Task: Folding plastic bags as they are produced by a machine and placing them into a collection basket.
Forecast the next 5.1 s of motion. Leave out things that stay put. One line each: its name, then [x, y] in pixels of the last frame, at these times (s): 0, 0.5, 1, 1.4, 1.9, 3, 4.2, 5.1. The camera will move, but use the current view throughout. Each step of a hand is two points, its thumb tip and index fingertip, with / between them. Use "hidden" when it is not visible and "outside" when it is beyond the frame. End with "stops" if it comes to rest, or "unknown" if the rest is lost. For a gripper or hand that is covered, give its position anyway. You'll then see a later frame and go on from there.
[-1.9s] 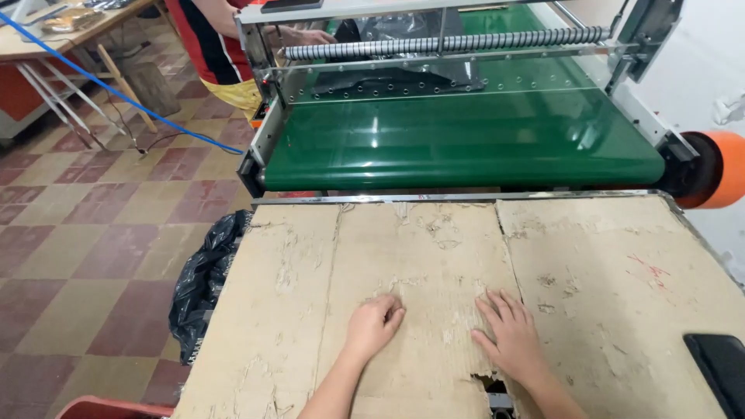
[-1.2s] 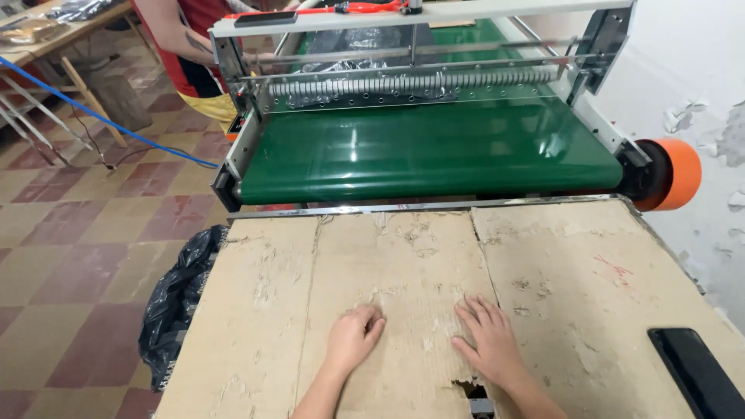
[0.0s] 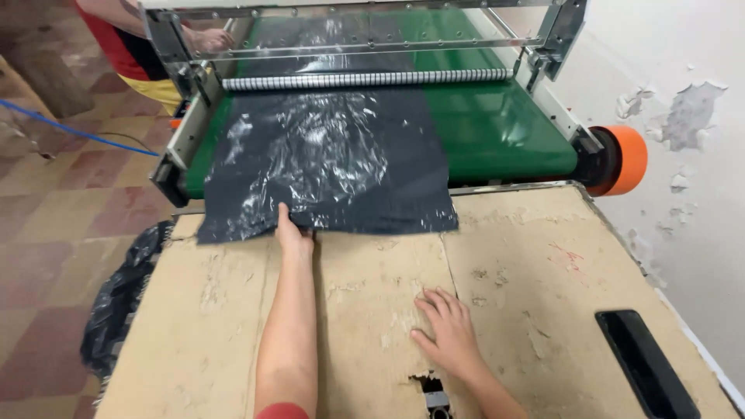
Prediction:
black plastic bag: [329, 134] [347, 273] outside [313, 284] [278, 342] [327, 410] [342, 302] [350, 343]
left hand: [283, 202]/[287, 206] [188, 348]/[203, 351] outside [189, 236]/[161, 203] [141, 389]/[128, 408] outside [352, 308]/[350, 281] [195, 248]/[254, 261]
right hand: [410, 329]/[414, 299] [459, 303]/[503, 276] outside [468, 240]/[462, 241] [487, 363]/[498, 331] outside/[499, 394] [456, 219]/[468, 209] [518, 311]/[503, 304]

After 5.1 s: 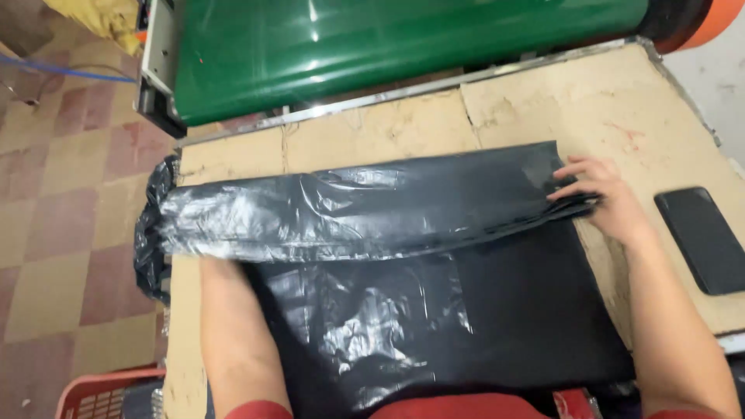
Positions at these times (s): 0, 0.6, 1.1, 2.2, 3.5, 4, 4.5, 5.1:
black plastic bag: [396, 268] [403, 286] [396, 265] [392, 245] [458, 253] [459, 258] [473, 255] [455, 263]
left hand: [202, 181]/[270, 185] [249, 202]/[252, 178] [164, 267]/[182, 258] [387, 233]/[364, 205] [353, 261]/[365, 259] [378, 276]/[367, 275] [436, 258]/[412, 218] [422, 170]/[408, 160]
right hand: [568, 202]/[552, 197] [495, 166]/[492, 151] [573, 190]/[580, 206] [381, 228]/[389, 195] [497, 296]/[472, 287] [517, 309]/[531, 311] [455, 335]/[463, 279] [466, 175]/[475, 169]

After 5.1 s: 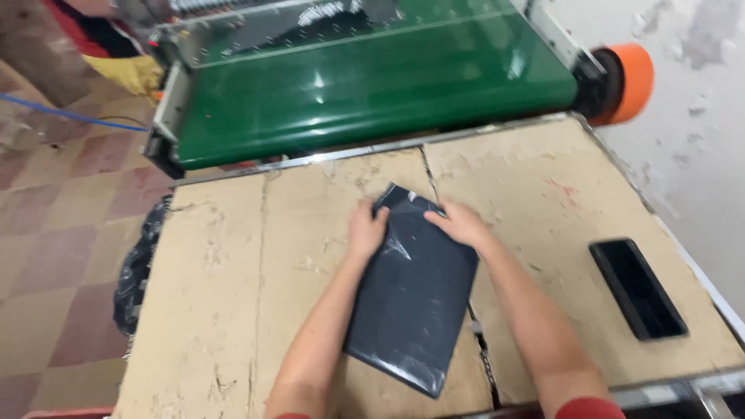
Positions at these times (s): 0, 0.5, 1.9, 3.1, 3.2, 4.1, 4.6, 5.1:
black plastic bag: [411, 291] [402, 291] outside outside outside hidden hidden hidden
left hand: [386, 207]/[376, 199] [389, 199]/[380, 193] outside outside outside [349, 259]/[349, 254] stops
right hand: [423, 212]/[434, 209] [421, 224]/[428, 194] [278, 378]/[253, 357] [250, 394]/[225, 372] [240, 395]/[222, 373] [420, 261]/[423, 236] stops

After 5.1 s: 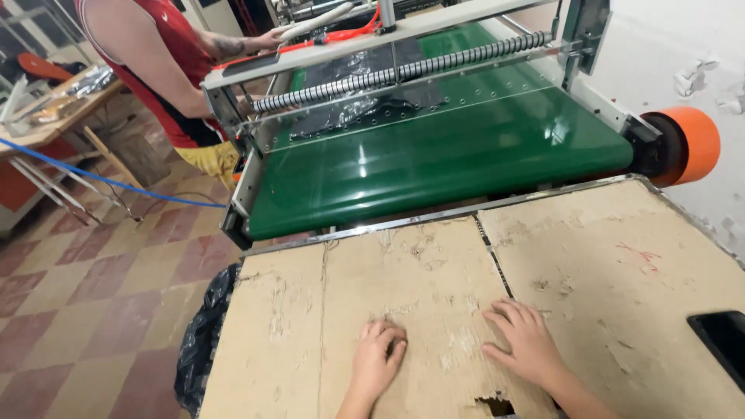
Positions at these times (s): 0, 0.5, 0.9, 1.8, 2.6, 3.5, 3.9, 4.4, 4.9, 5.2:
black plastic bag: [367, 93] [367, 93] [367, 93] [367, 93] [367, 93] [367, 93] [367, 93] [367, 93] [384, 191] [395, 252]
left hand: [403, 342]/[404, 340] [403, 341]/[405, 340] [402, 341]/[404, 342] [400, 343]/[402, 344] [401, 343]/[403, 345] [400, 342]/[400, 345] [402, 302]/[397, 308] [364, 214]/[372, 218] [341, 244]/[340, 255] [292, 329]/[297, 335]
right hand: [482, 345]/[483, 314] [482, 346]/[485, 314] [484, 345]/[485, 313] [484, 347]/[484, 315] [485, 347]/[484, 316] [483, 345]/[483, 316] [483, 346]/[482, 316] [480, 344]/[482, 314] [493, 340]/[489, 313] [524, 319]/[548, 285]

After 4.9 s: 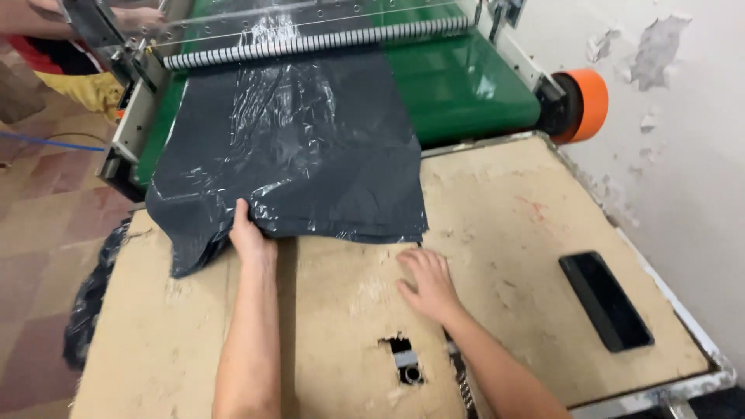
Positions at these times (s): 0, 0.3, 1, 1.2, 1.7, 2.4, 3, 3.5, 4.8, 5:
black plastic bag: [291, 134] [293, 212] [271, 415] [281, 281] [272, 287] [269, 369] [304, 310] [326, 272] [327, 333] [327, 336]
left hand: [241, 192]/[244, 204] [162, 285]/[171, 292] outside [105, 189]/[78, 162] [116, 405]/outside outside/[165, 417] [323, 275]/[318, 246] [337, 269]/[332, 244] [171, 262]/[163, 266] [169, 264]/[144, 249]
right hand: [398, 283]/[396, 259] [426, 263]/[448, 232] outside/[484, 414] [452, 286]/[441, 265] [469, 313]/[467, 305] [471, 406]/[481, 375] [333, 274]/[332, 251] [376, 190]/[384, 176] [470, 244]/[461, 240] [439, 215]/[427, 204]

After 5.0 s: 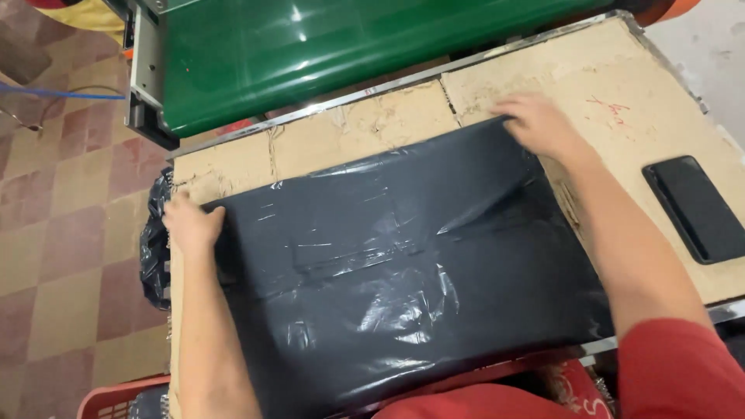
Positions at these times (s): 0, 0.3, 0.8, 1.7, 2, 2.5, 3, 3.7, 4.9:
black plastic bag: [402, 268] [403, 255] [385, 263] [397, 261] [391, 256] [414, 292] [447, 255] [467, 245] outside
left hand: [224, 209]/[197, 196] [226, 191]/[224, 187] [230, 364]/[236, 340] [347, 259]/[317, 234] [276, 329]/[242, 296] [369, 418]/[356, 405] [356, 277]/[350, 287] [428, 276]/[412, 237] outside
right hand: [506, 129]/[492, 117] [471, 105]/[474, 98] [561, 243]/[559, 252] [422, 224]/[430, 189] [516, 196]/[533, 166] [376, 402]/[361, 367] [466, 335]/[450, 319] [459, 347]/[461, 313] [349, 413]/[352, 383]

